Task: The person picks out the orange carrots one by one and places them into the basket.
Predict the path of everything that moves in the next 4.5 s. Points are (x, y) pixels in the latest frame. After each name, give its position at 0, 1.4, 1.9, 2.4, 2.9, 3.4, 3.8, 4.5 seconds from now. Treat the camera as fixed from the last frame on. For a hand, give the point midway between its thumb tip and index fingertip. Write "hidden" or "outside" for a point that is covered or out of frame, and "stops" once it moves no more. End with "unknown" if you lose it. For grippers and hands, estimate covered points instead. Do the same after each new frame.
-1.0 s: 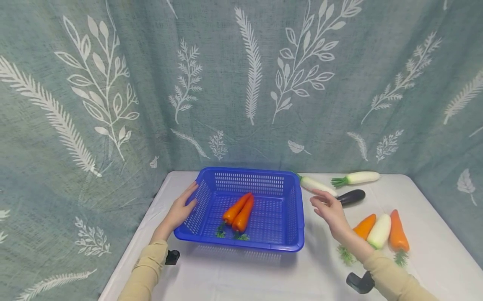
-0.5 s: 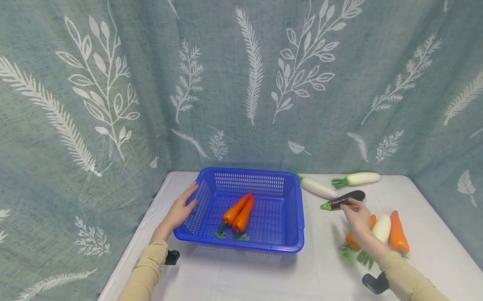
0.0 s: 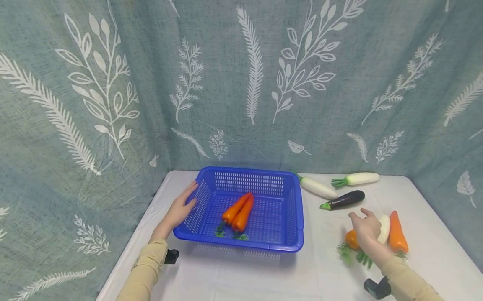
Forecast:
orange carrot: (355, 237) (346, 224) (347, 224) (347, 224) (346, 226) (345, 221) (344, 216) (342, 208)
right hand: (345, 210) (333, 216) (333, 216) (334, 215) (335, 215) (334, 210) (332, 204) (330, 196)

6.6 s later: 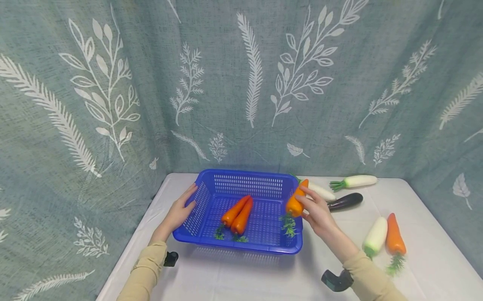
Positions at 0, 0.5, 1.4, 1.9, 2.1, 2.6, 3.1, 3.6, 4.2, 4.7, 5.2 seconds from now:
orange carrot: (297, 199) (287, 200) (269, 204) (264, 207) (261, 208) (257, 210) (254, 213) (252, 217) stops
right hand: (288, 190) (278, 192) (260, 195) (254, 198) (251, 199) (244, 200) (241, 204) (240, 209) (238, 213) (240, 210) (244, 214)

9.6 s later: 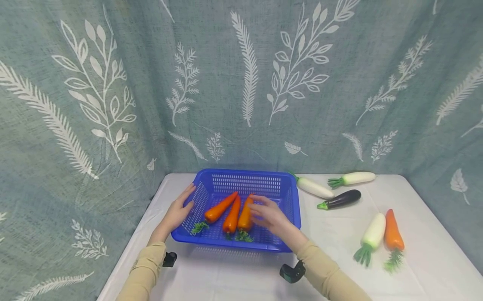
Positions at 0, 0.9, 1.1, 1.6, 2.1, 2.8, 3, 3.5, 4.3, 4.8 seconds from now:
right hand: (240, 200) (255, 200) (259, 198) (277, 194) (297, 193) (334, 192) (347, 192) (372, 196) (379, 214) (375, 217)

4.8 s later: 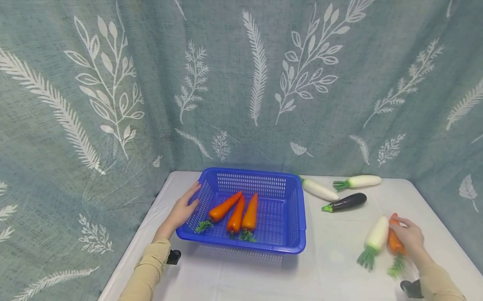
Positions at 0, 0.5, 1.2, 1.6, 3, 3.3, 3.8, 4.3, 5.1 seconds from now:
orange carrot: (395, 236) (394, 235) (394, 230) (394, 230) (392, 223) (387, 219) (377, 217) (362, 212) (335, 206)
right hand: (381, 220) (377, 220) (377, 219) (378, 220) (376, 206) (370, 203) (360, 201) (343, 197) (315, 191)

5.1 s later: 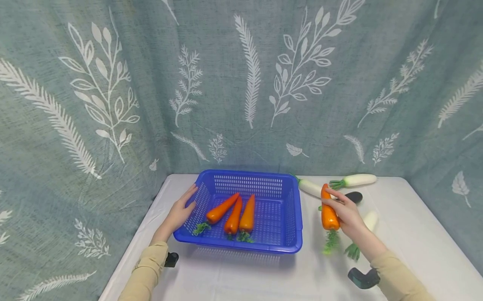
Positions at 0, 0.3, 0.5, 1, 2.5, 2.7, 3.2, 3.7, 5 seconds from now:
orange carrot: (329, 209) (320, 207) (311, 205) (295, 202) (269, 205) (268, 207) (263, 213) (260, 218) (258, 219)
right hand: (311, 192) (302, 190) (296, 189) (281, 186) (258, 190) (257, 192) (250, 197) (247, 203) (248, 211)

